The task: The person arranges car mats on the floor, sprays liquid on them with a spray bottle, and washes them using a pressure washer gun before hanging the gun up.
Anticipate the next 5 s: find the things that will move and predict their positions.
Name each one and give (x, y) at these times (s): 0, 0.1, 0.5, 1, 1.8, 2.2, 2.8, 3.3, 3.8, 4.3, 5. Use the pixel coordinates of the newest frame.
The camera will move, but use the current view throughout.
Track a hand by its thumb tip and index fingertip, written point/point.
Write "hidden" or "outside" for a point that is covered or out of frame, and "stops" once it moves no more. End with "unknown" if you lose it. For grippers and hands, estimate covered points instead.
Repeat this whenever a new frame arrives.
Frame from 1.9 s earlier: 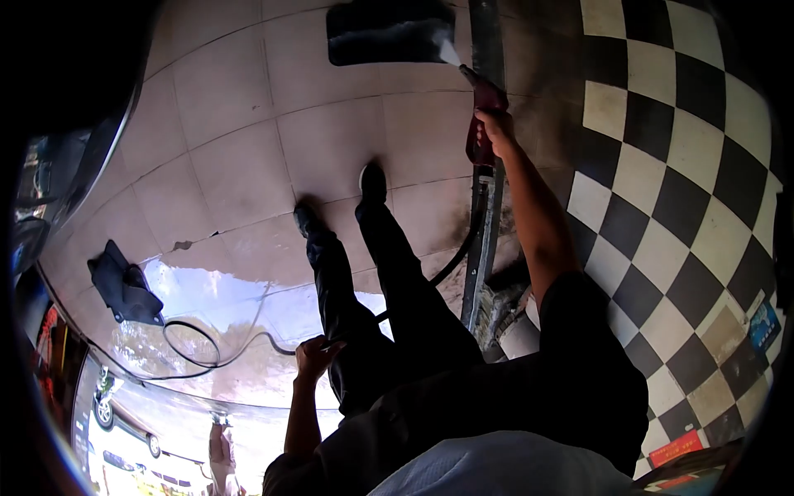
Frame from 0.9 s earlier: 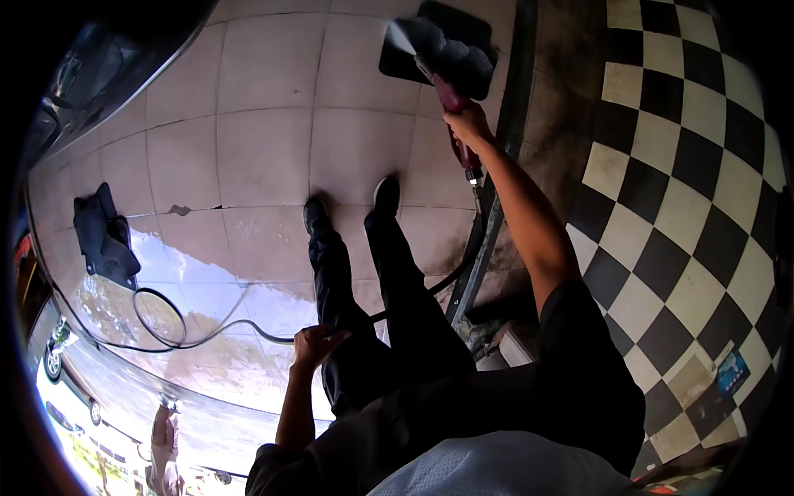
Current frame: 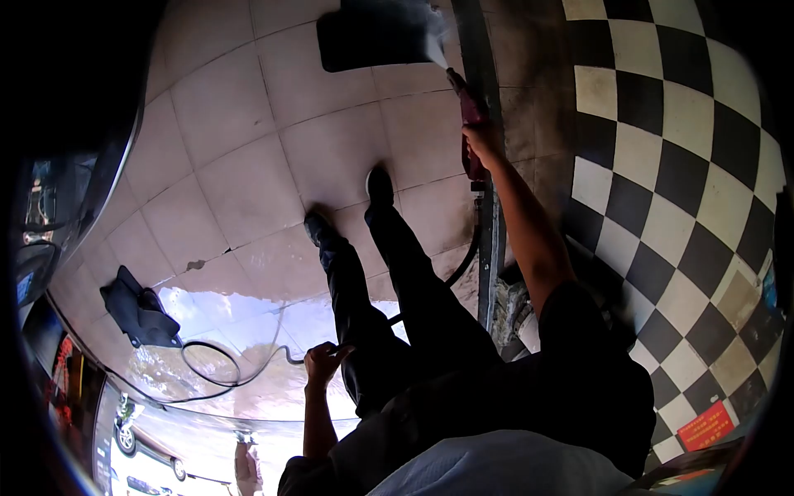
maroon pressure washer gun: (473, 118) (474, 120) (480, 97) (473, 101) (440, 108) (420, 90) (450, 73) (436, 40) (432, 33) (420, 90) (492, 108)
black pressure washer hose: (347, 343) (347, 343) (347, 332) (345, 338) (344, 339) (341, 326) (342, 327) (352, 319) (350, 312) (348, 338) (447, 213)
left hand: (351, 350)/(335, 353) (351, 349)/(336, 353) (347, 340)/(331, 346) (350, 343)/(334, 349) (348, 343)/(333, 348) (345, 333)/(332, 338) (342, 334)/(329, 342) (353, 325)/(339, 333) (351, 318)/(339, 325) (353, 343)/(344, 345) (416, 92)/(409, 87)
right hand: (462, 130)/(466, 135) (463, 130)/(469, 138) (468, 101)/(473, 111) (460, 113)/(467, 123) (433, 123)/(439, 124) (412, 102)/(418, 96) (438, 79)/(443, 85) (426, 53)/(433, 58) (420, 44)/(428, 50) (413, 110)/(418, 110) (483, 116)/(483, 116)

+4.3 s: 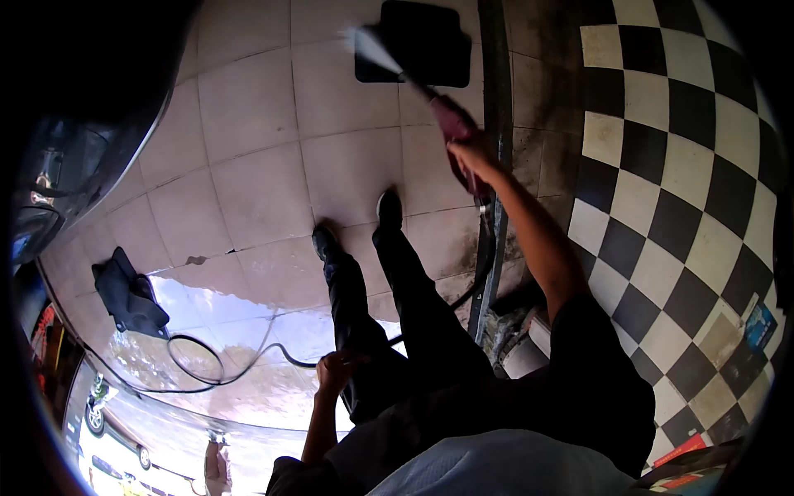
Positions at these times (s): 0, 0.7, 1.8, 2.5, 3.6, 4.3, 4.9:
maroon pressure washer gun: (459, 130) (511, 150) (507, 145) (482, 144) (487, 137) (443, 163) (482, 184)
black car floor mat: (414, 46) (414, 46) (414, 57) (421, 38) (389, 82) (389, 87) (390, 78)
black pressure washer hose: (360, 353) (465, 246) (517, 181) (494, 209) (433, 239) (425, 220) (434, 255)
left hand: (365, 359)/(354, 359) (445, 126)/(438, 120) (462, 90)/(459, 85) (467, 65)/(463, 61) (370, 131)/(374, 133) (365, 132)/(368, 134) (372, 121)/(375, 123)
right hand: (450, 148)/(454, 149) (503, 157)/(502, 157) (504, 150)/(502, 149) (481, 157)/(479, 152) (484, 152)/(483, 147) (455, 190)/(448, 164) (479, 201)/(485, 193)

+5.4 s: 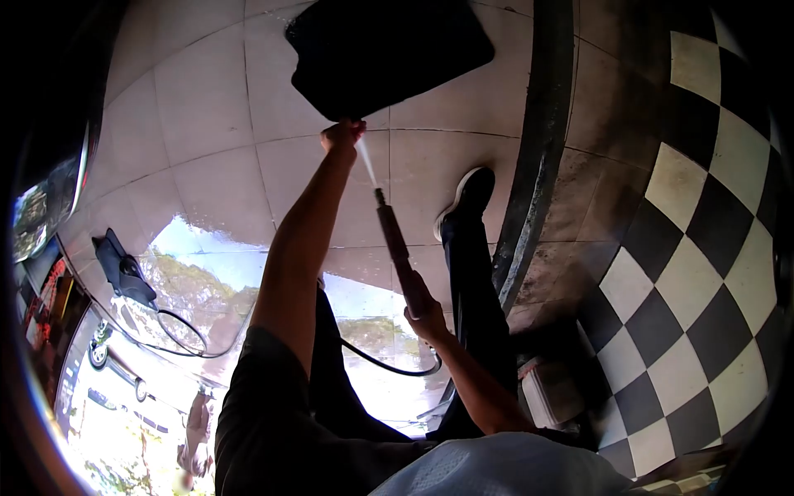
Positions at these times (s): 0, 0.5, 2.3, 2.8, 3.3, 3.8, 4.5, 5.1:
maroon pressure washer gun: (409, 275) (539, 250) hidden (109, 481) (97, 458) (88, 442) (55, 379) hidden
black car floor mat: (385, 52) (246, 129) (117, 262) (117, 262) (117, 262) (117, 262) (117, 262) hidden
black pressure washer hose: (372, 361) (338, 326) (143, 471) (135, 466) (130, 463) (112, 443) (85, 407) (61, 353)
left hand: (348, 119)/(353, 122) (223, 169)/(228, 172) (137, 477)/(138, 476) unknown
right hand: (410, 306)/(419, 274) (511, 247)/(520, 240) unknown

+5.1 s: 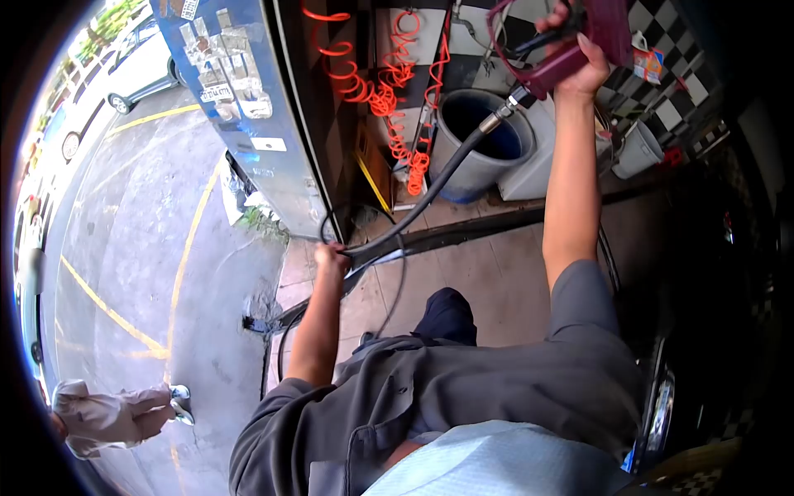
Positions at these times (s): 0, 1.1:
maroon pressure washer gun: (571, 43) outside
black pressure washer hose: (378, 242) (391, 97)
left hand: (316, 242)/(328, 241) (404, 265)/(407, 269)
right hand: (587, 41)/(568, 4) outside

